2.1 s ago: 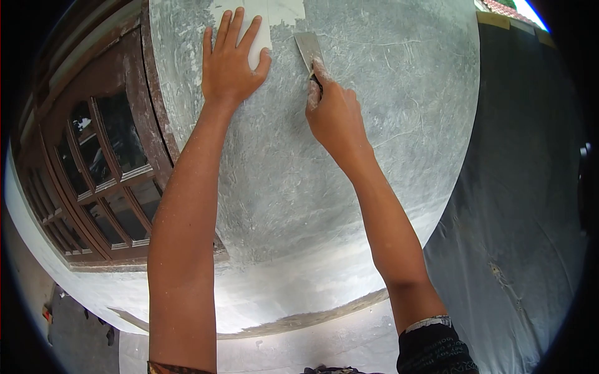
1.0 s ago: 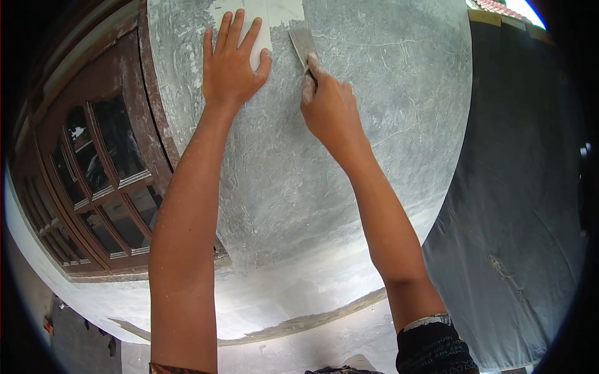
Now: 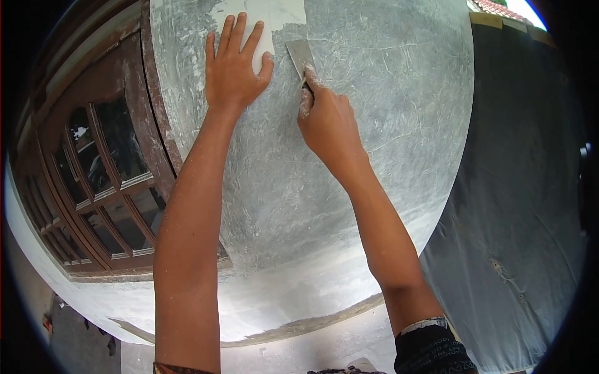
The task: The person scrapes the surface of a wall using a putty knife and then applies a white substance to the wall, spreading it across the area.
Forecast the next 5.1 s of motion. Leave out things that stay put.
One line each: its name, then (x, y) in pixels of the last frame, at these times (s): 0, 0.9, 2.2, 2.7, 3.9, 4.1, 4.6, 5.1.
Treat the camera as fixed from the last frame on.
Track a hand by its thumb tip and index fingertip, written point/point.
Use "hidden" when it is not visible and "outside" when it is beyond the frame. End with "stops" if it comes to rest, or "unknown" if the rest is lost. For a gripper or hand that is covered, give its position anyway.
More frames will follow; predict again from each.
putty knife with black and yellow handle: (304, 69) (297, 55) (288, 56) (290, 61) (313, 60) (316, 52) (325, 56) (323, 42)
right hand: (305, 94)/(309, 73) (298, 81)/(301, 62) (289, 84)/(294, 64) (290, 87)/(295, 67) (316, 84)/(317, 63) (320, 74)/(320, 52) (328, 79)/(330, 61) (327, 67)/(327, 46)

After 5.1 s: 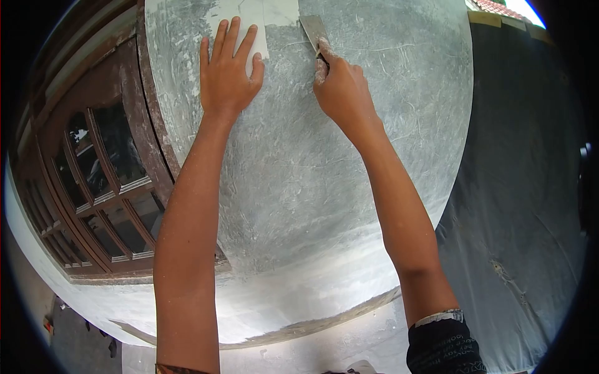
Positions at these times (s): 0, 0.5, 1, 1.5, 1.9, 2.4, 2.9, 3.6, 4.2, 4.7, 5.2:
putty knife with black and yellow handle: (318, 45) (318, 64) (312, 49) (311, 54) (309, 61) (305, 50) (300, 49) (297, 47) (292, 49) (290, 49) (288, 56)
right hand: (322, 70)/(322, 48) (320, 85)/(321, 63) (316, 74)/(319, 57) (313, 76)/(314, 58) (310, 84)/(312, 64) (309, 77)/(311, 60) (303, 75)/(305, 57) (300, 72)/(302, 55) (296, 74)/(300, 55) (291, 73)/(296, 54) (291, 80)/(295, 63)

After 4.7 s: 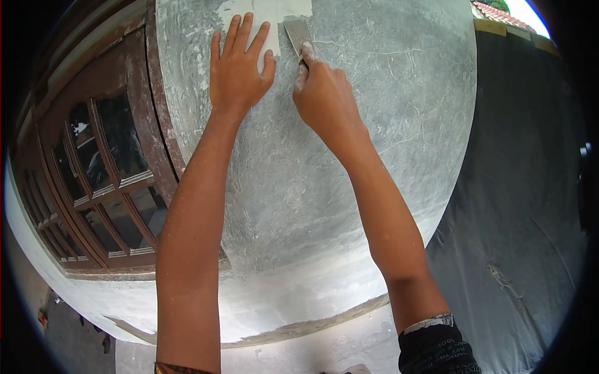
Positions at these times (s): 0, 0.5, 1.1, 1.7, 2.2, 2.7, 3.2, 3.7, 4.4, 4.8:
putty knife with black and yellow handle: (302, 48) (301, 54) (296, 55) (296, 45) (295, 42) (291, 53) (296, 55) (314, 55) (320, 48) (319, 47)
right hand: (303, 71)/(307, 53) (303, 78)/(307, 62) (297, 78)/(303, 60) (296, 71)/(302, 52) (296, 63)/(299, 48) (282, 65)/(276, 65) (340, 37)/(338, 12) stops

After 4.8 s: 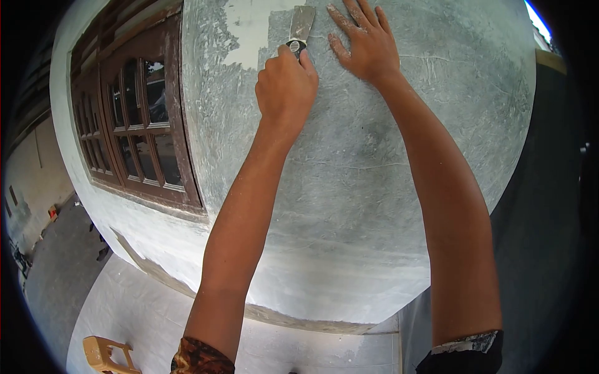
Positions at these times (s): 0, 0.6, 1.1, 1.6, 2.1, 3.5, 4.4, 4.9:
putty knife with black and yellow handle: (298, 40) (298, 49) (297, 41) (293, 39) (295, 49) (291, 49) (286, 38) (285, 40)
left hand: (304, 54)/(289, 62) (305, 62)/(289, 72) (306, 52)/(290, 64) (302, 53)/(286, 62) (303, 60)/(286, 70) (298, 61)/(282, 72) (292, 50)/(277, 60) (292, 53)/(277, 64)

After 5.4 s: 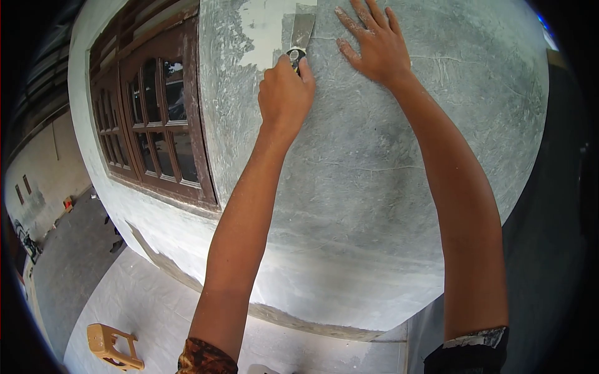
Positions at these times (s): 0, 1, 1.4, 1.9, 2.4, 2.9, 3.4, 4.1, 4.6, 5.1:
putty knife with black and yellow handle: (298, 49) (293, 49) (292, 49) (289, 46) (289, 35) (288, 53) (284, 45) (285, 45) (285, 36) (286, 57)

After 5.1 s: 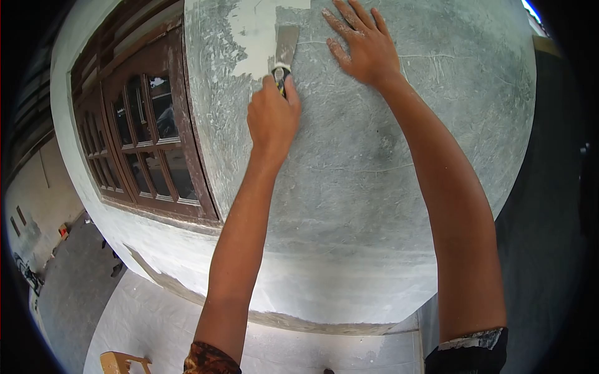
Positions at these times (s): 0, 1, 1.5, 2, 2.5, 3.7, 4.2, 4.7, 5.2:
putty knife with black and yellow handle: (283, 64) (289, 36) (292, 45) (295, 53) (299, 33) (294, 34) (295, 45) (294, 37) (290, 31)
left hand: (290, 79)/(276, 89) (300, 50)/(281, 64) (303, 59)/(283, 72) (307, 64)/(284, 77) (313, 46)/(289, 59) (305, 48)/(284, 61) (307, 57)/(282, 69) (306, 49)/(281, 60) (298, 44)/(279, 59)

